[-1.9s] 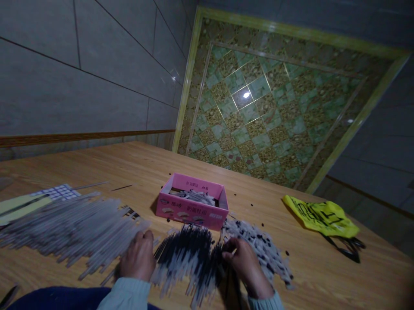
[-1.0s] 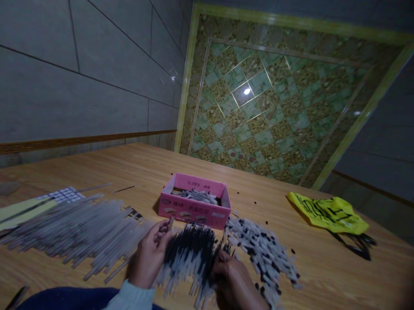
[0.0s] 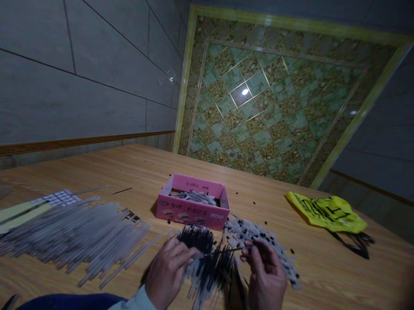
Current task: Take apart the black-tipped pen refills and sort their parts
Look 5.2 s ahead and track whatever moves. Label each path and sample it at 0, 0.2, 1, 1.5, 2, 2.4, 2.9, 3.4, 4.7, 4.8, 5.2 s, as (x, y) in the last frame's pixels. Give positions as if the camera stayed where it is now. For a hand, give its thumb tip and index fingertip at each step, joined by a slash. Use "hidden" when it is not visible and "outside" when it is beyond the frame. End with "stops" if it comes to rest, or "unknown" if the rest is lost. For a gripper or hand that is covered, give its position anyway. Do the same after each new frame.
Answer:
translucent pen barrel: (193, 256) (194, 256) (198, 261) (193, 253) (197, 261) (202, 263) (203, 266) (195, 257) (198, 261) stops
black pen refill: (225, 251) (224, 251) (209, 258) hidden hidden hidden hidden hidden hidden hidden hidden
left hand: (189, 258)/(200, 255) (189, 259)/(200, 255) (195, 266)/(203, 262) (191, 259)/(200, 250) (196, 267)/(204, 262) (197, 269)/(204, 270) (198, 269)/(204, 272) (192, 260)/(198, 256) (194, 264)/(202, 266) stops
right hand: (253, 248)/(255, 243) (251, 249)/(253, 243) (226, 256)/(223, 247) (230, 276)/(224, 269) (220, 264)/(215, 265) (220, 263)/(217, 262) (218, 264)/(214, 263) (216, 257)/(213, 255) (214, 257)/(213, 254) (213, 258)/(212, 256) (211, 261)/(208, 258)

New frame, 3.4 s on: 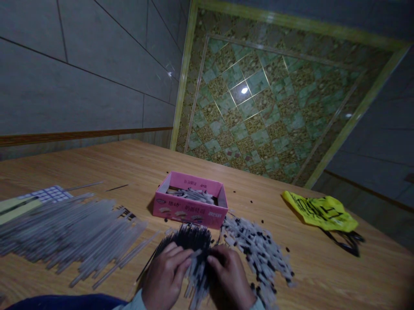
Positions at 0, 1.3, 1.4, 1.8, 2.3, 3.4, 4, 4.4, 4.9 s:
translucent pen barrel: (193, 256) (196, 260) (197, 260) (198, 261) (199, 260) (196, 264) stops
left hand: (189, 259)/(196, 255) (192, 263)/(199, 265) (192, 263)/(200, 265) (192, 265)/(199, 265) (192, 264)/(200, 265) (191, 267)/(197, 271) stops
right hand: (213, 255)/(210, 253) (212, 256)/(211, 252) (211, 257)/(210, 254) (209, 260)/(205, 256) (214, 257)/(212, 252) (207, 263)/(208, 265) (208, 260)/(208, 275) (207, 263)/(207, 268) (209, 260)/(211, 277)

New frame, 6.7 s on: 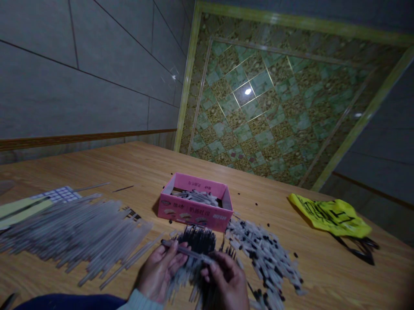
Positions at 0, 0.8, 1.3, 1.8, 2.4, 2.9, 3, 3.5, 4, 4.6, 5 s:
translucent pen barrel: (186, 251) (189, 255) (190, 258) (217, 231) (206, 197) hidden hidden hidden hidden hidden hidden
translucent pen barrel: hidden hidden hidden hidden hidden (154, 239) (157, 229) (168, 237) (174, 241) stops
black pen refill: hidden hidden hidden hidden hidden hidden hidden hidden hidden (211, 263) (213, 250)
left hand: (180, 245)/(178, 244) (185, 249)/(174, 250) (189, 249)/(178, 252) (158, 243)/(163, 236) (141, 245)/(152, 238) (145, 246)/(155, 238) (149, 238)/(159, 229) (171, 233)/(167, 231) (181, 239)/(179, 235) (181, 240)/(179, 238) (179, 241)/(178, 239)
right hand: (212, 262)/(211, 256) (214, 271)/(207, 262) (215, 264)/(209, 273) (233, 248)/(231, 247) (217, 190)/(218, 188) unknown

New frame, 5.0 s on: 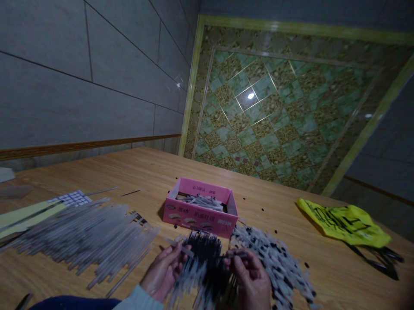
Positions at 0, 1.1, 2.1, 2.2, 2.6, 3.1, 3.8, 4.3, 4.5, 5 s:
left hand: (184, 247)/(183, 244) (173, 247)/(176, 240) (177, 250)/(179, 243) stops
right hand: (236, 257)/(237, 254) (246, 257)/(244, 254) (221, 263)/(212, 258) (225, 262)/(218, 257) (233, 258)/(226, 249) (218, 278)/(217, 283) (245, 284)/(247, 293) (264, 288)/(265, 292) (262, 286)/(260, 289) (260, 266)/(263, 248)

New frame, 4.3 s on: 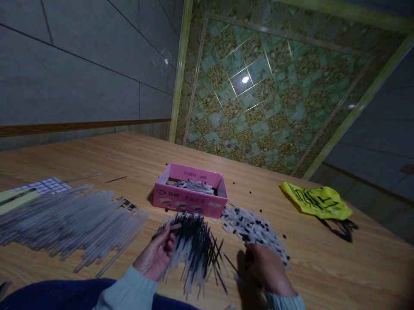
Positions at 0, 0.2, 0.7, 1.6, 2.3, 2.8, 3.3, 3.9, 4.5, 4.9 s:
translucent pen barrel: (169, 229) (169, 229) (170, 229) (170, 231) (174, 234) (177, 237) (178, 238) (179, 240) (178, 239) (167, 228)
left hand: (169, 230)/(170, 226) (169, 232)/(170, 226) (171, 232)/(172, 226) (171, 231)/(173, 227) (181, 235)/(177, 233) (186, 236)/(178, 235) (185, 236)/(180, 239) (186, 237)/(181, 241) (187, 238)/(181, 239) (172, 227)/(172, 226)
right hand: (248, 257)/(249, 260) (247, 256)/(245, 258) (246, 240)/(249, 225) (234, 267)/(226, 257) (202, 246)/(202, 240) (199, 248)/(200, 243) (201, 249)/(202, 244) (203, 242)/(203, 260) (200, 245)/(200, 261) (210, 248)/(208, 249)

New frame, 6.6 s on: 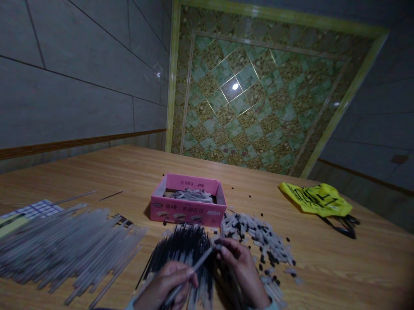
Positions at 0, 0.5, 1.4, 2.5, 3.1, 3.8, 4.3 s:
translucent pen barrel: (191, 272) (189, 272) (193, 273) (208, 279) (212, 210) hidden hidden
translucent pen barrel: hidden hidden hidden hidden hidden (147, 251) (155, 234)
translucent pen cap: (219, 247) (220, 251) (220, 244) (219, 264) hidden hidden hidden
left hand: (194, 266)/(195, 285) (193, 263)/(195, 281) (195, 269)/(197, 288) (207, 290)/outside (140, 250)/(145, 244) (130, 263)/(142, 257) (162, 236)/(160, 235)
right hand: (221, 247)/(217, 242) (222, 245)/(221, 245) (221, 244)/(219, 242) (217, 258)/(221, 268) (229, 216)/(228, 214) (227, 243)/(226, 243) (225, 263)/(221, 255)

